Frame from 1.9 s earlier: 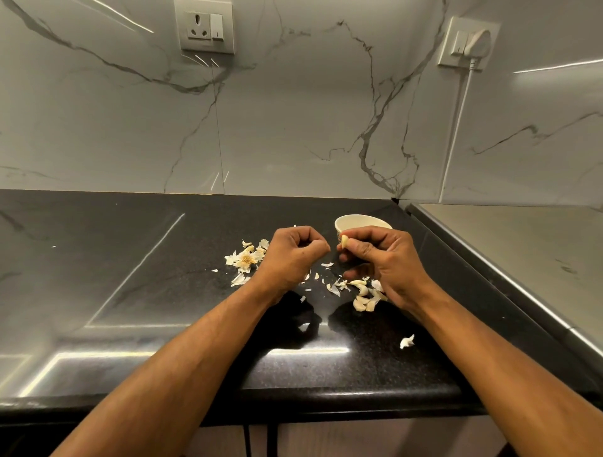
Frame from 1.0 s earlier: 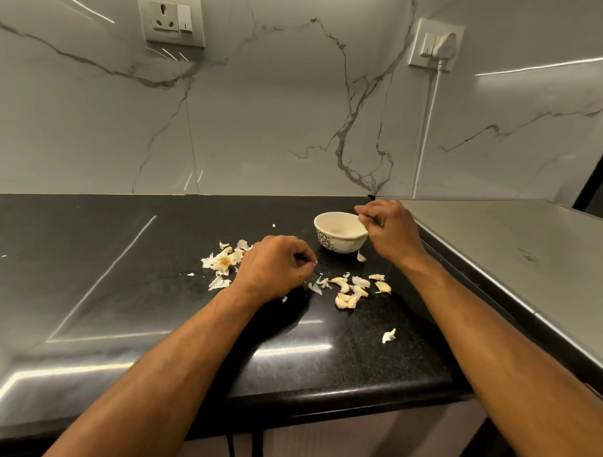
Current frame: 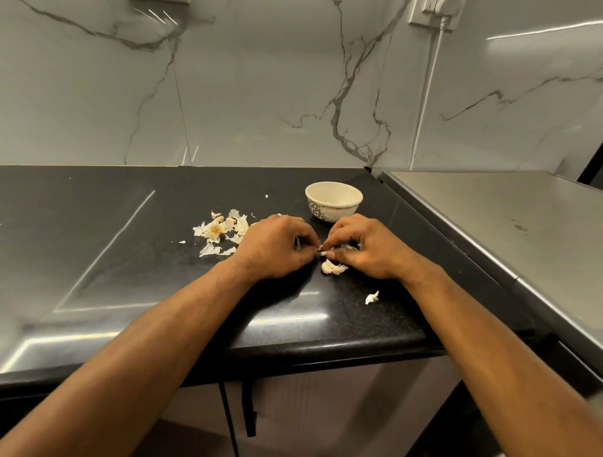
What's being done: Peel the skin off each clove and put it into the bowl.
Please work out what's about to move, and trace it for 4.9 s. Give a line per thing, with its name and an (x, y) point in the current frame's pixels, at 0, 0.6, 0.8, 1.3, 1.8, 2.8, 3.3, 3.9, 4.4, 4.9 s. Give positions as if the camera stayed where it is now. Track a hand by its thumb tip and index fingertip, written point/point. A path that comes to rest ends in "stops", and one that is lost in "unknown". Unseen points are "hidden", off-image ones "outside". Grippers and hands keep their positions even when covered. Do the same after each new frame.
small garlic clove: (324, 253) (322, 226) (322, 223) (320, 222) (311, 209) (320, 225) (316, 222) (342, 201) (329, 216) (321, 226)
left hand: (317, 249)/(321, 245) (317, 225)/(320, 227) (318, 222)/(321, 225) (314, 221)/(315, 225) (306, 210)/(307, 212) (314, 225)/(317, 229) (311, 225)/(312, 228) (301, 220)/(302, 227) (296, 231)/(303, 235) (317, 227)/(320, 224)
right hand: (325, 254)/(320, 250) (325, 223)/(320, 216) (324, 222)/(321, 215) (323, 233)/(318, 212) (330, 230)/(324, 221) (322, 229)/(318, 217) (319, 228)/(318, 213) (343, 206)/(337, 200) (332, 221)/(327, 213) (325, 226)/(321, 221)

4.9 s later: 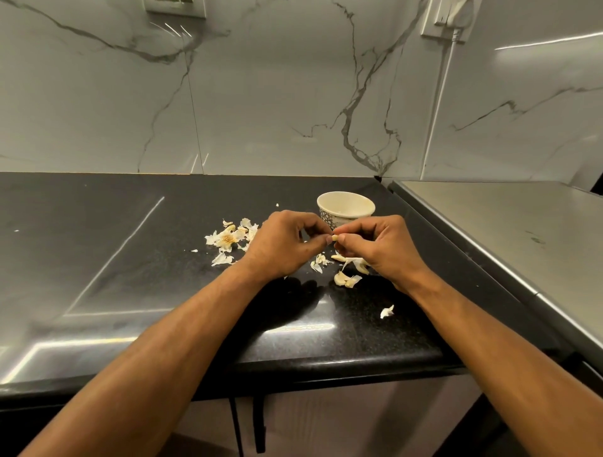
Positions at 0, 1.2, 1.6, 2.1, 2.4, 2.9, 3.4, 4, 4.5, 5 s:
left hand: (331, 238)/(333, 235) (312, 230)/(314, 232) (308, 231)/(315, 230) (335, 240)/(334, 238) (331, 237)/(333, 237) (328, 232)/(329, 234) (324, 235)/(329, 243) (323, 239)/(325, 244) (307, 240)/(310, 244) (287, 235)/(299, 233)

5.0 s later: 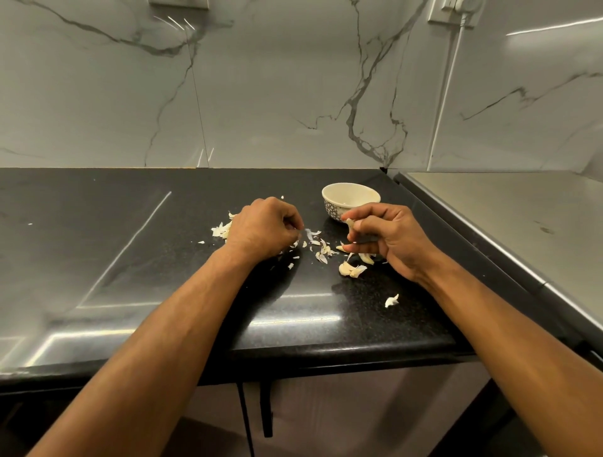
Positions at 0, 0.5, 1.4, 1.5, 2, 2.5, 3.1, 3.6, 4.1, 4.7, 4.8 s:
left hand: (292, 226)/(303, 225) (343, 227)/(344, 224) (335, 219)/(333, 220) (334, 218)/(331, 220) (331, 216)/(329, 219) (335, 218)/(336, 214) (334, 223)/(331, 227) (337, 219)/(340, 217) (338, 217)/(338, 219) (336, 223)/(332, 224) (335, 222)/(332, 225)
right hand: (351, 226)/(343, 222) (348, 219)/(346, 217) (343, 227)/(347, 224) (341, 227)/(346, 225) (348, 221)/(353, 217) (342, 223)/(345, 220) (341, 225)/(343, 217) (349, 218)/(350, 209) (344, 224)/(343, 215) (339, 230)/(340, 221) (341, 228)/(342, 221)

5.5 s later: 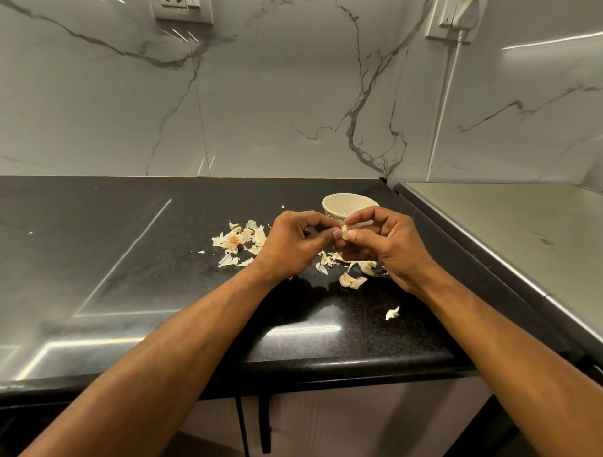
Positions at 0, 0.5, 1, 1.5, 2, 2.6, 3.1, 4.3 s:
left hand: (338, 231)/(341, 223) (345, 235)/(346, 228) (338, 233)/(338, 235) (336, 227)/(330, 232) (306, 236)/(306, 241) (335, 237)/(336, 238) (335, 234)/(335, 239) (307, 240)/(304, 245)

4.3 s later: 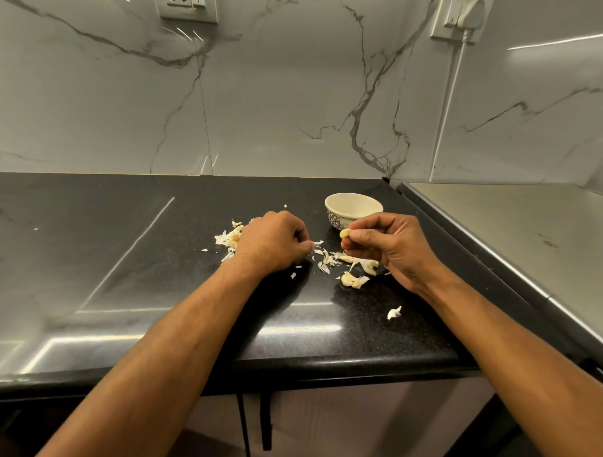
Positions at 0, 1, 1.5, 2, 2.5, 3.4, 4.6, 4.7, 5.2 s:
small garlic clove: (345, 233) (341, 236) (344, 236) (335, 233) (337, 237) (336, 241) (341, 239) stops
left hand: (309, 239)/(306, 244) (342, 238)/(342, 241) (338, 236)/(339, 238) (331, 236)/(332, 230) (337, 242)/(334, 233) (330, 232)/(331, 240) (341, 240)/(334, 243) (339, 242)/(333, 246) (336, 237)/(333, 240)
right hand: (352, 235)/(349, 230) (344, 243)/(345, 235) (349, 233)/(348, 232) (345, 244)/(340, 233) (341, 242)/(341, 234) (340, 247)/(340, 237) (341, 242)/(343, 226) (342, 242)/(343, 228) (352, 230)/(349, 226)

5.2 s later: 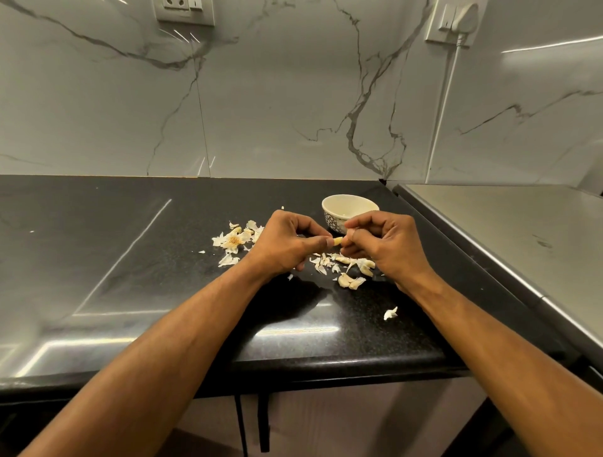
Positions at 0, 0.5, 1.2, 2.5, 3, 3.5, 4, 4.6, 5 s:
small garlic clove: (337, 241) (332, 232) (363, 210) hidden hidden hidden hidden hidden hidden
plump garlic clove: (345, 281) (345, 281) (345, 281) (339, 280) (337, 250) (328, 227) (330, 232) (327, 233) (332, 225)
left hand: (333, 239)/(330, 241) (327, 231)/(326, 232) (330, 237)/(325, 237) (329, 247)/(329, 247) (334, 246)/(335, 246) (327, 228)/(326, 229) (325, 232)/(327, 235) (316, 239)/(313, 243) (324, 231)/(326, 233)
right hand: (349, 231)/(346, 228) (345, 238)/(342, 227) (368, 209)/(365, 207) (337, 282)/(337, 279) (339, 247)/(338, 251) (329, 234)/(329, 225) (330, 237)/(329, 225) (328, 241)/(325, 228) (335, 233)/(334, 223)

